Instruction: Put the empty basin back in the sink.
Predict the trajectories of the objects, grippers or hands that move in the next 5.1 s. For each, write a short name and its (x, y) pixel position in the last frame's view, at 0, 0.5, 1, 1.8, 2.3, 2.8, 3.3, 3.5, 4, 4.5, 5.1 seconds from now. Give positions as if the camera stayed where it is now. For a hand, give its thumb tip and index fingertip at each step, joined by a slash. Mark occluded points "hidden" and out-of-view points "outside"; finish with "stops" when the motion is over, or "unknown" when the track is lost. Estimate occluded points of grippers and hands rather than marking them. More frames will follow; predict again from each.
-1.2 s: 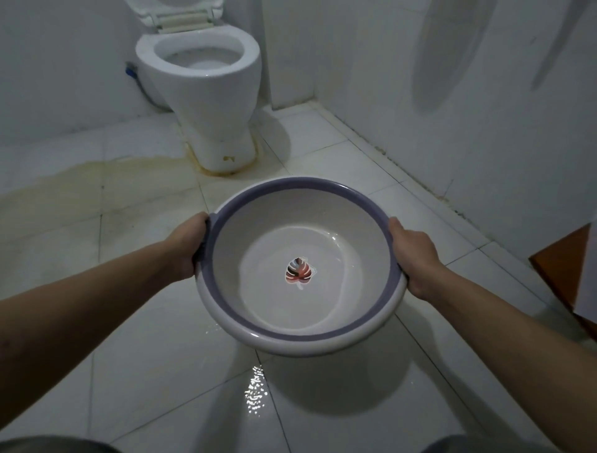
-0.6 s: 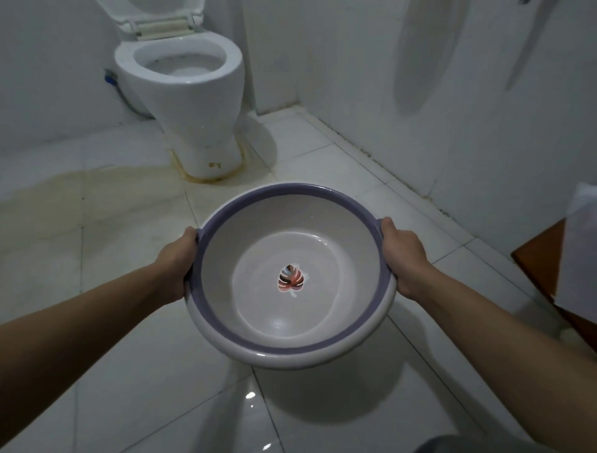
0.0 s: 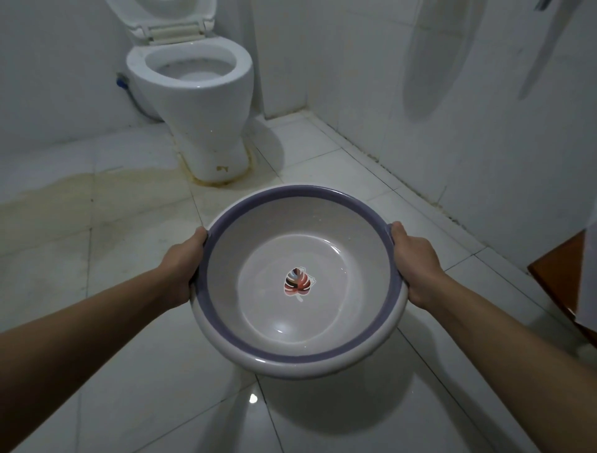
white basin with purple rim: (299, 280) (298, 275) (296, 244) outside hidden hidden hidden hidden hidden hidden hidden
left hand: (203, 229)/(218, 248) (210, 228)/(223, 241) (198, 188)/(210, 206) outside unknown
right hand: (395, 226)/(380, 251) (389, 223)/(375, 248) (389, 191)/(375, 216) outside unknown

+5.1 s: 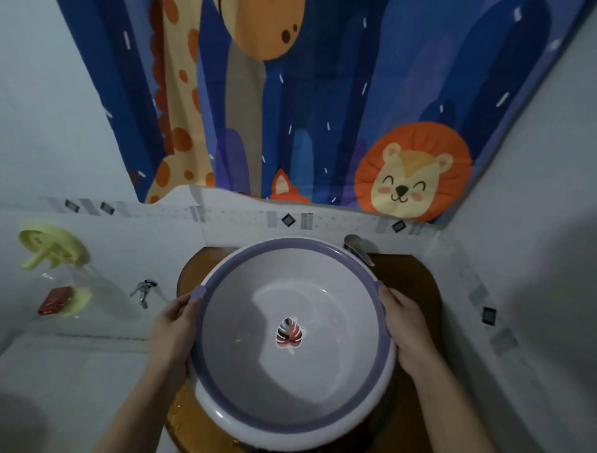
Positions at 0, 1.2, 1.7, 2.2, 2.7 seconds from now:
white basin with purple rim: (292, 342) (284, 364) (303, 357) stops
left hand: (201, 287)/(205, 291) (212, 316)/(218, 330) (230, 308)/(252, 332) (235, 305)/(261, 332) (237, 308)/(247, 322)
right hand: (380, 284)/(366, 290) (363, 324)/(350, 336) (384, 320)/(368, 337) (381, 313)/(366, 333) (377, 317)/(369, 334)

